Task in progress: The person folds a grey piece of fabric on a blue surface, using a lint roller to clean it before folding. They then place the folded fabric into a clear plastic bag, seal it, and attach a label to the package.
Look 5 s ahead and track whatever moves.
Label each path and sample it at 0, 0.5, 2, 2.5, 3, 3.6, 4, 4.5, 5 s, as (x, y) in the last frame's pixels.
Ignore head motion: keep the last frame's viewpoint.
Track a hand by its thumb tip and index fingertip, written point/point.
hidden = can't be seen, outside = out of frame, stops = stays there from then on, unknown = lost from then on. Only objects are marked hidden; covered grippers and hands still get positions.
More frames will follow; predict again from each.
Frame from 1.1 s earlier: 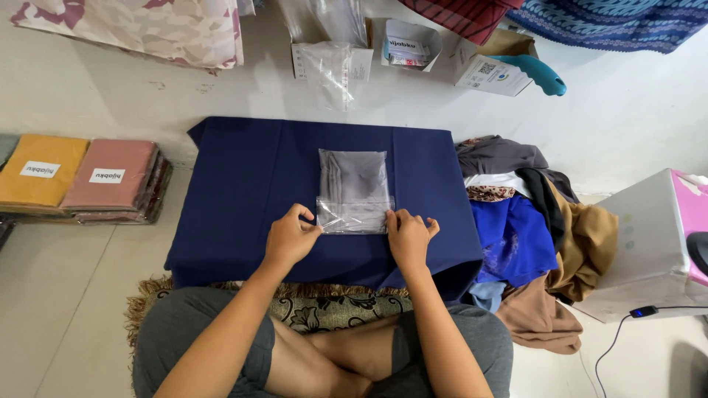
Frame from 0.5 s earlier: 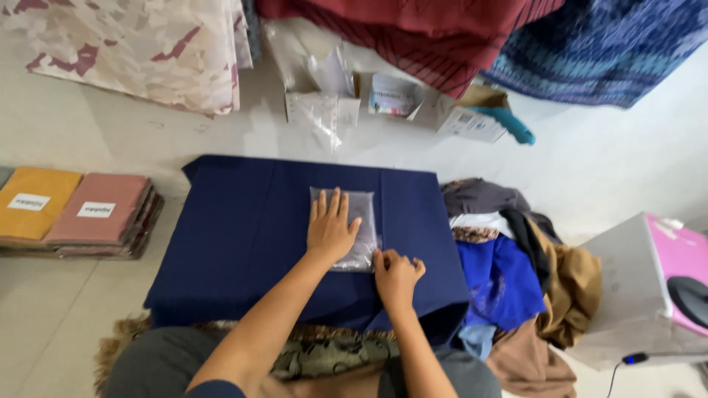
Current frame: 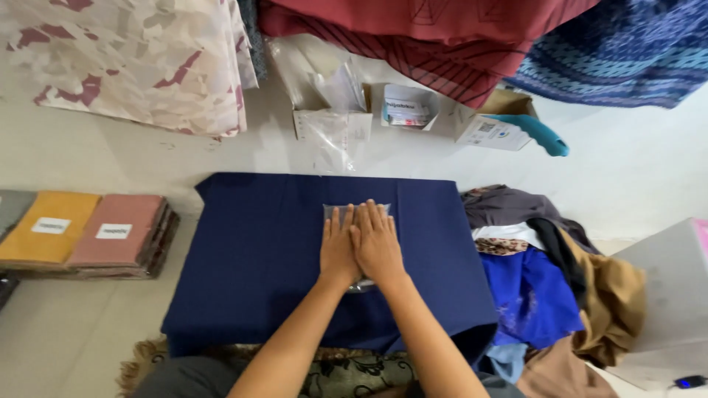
grey fabric in clear plastic bag: (357, 245) (357, 245) (357, 245) (357, 245) (354, 252) (360, 248) (368, 301) (353, 275) (351, 272)
left hand: (366, 239)/(361, 214) (365, 243)/(364, 214) (352, 239)/(351, 215) (355, 244)/(354, 220) (343, 301)/(342, 277) (342, 300)/(337, 269) (343, 269)/(336, 245) (331, 241)/(315, 216) (352, 258)/(345, 232)
right hand: (353, 228)/(362, 208) (352, 231)/(367, 216) (362, 229)/(361, 209) (361, 233)/(361, 214) (363, 231)/(366, 211) (379, 284)/(378, 271) (409, 265)/(422, 246) (378, 249)/(391, 224) (354, 260)/(359, 235)

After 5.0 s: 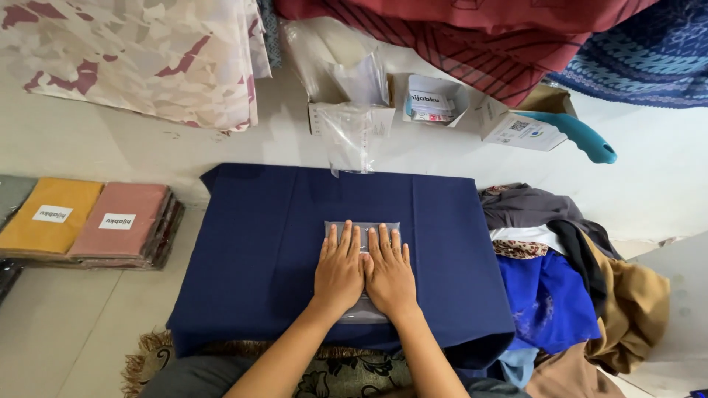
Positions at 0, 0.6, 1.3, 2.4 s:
grey fabric in clear plastic bag: (362, 271) (360, 271) (320, 270) (131, 211)
left hand: (364, 257)/(356, 229) (362, 254)/(357, 227) (298, 245)/(302, 234) (118, 225)/(106, 221)
right hand: (366, 258)/(370, 232) (367, 257)/(370, 231) (425, 240)/(427, 225) (439, 245)/(436, 243)

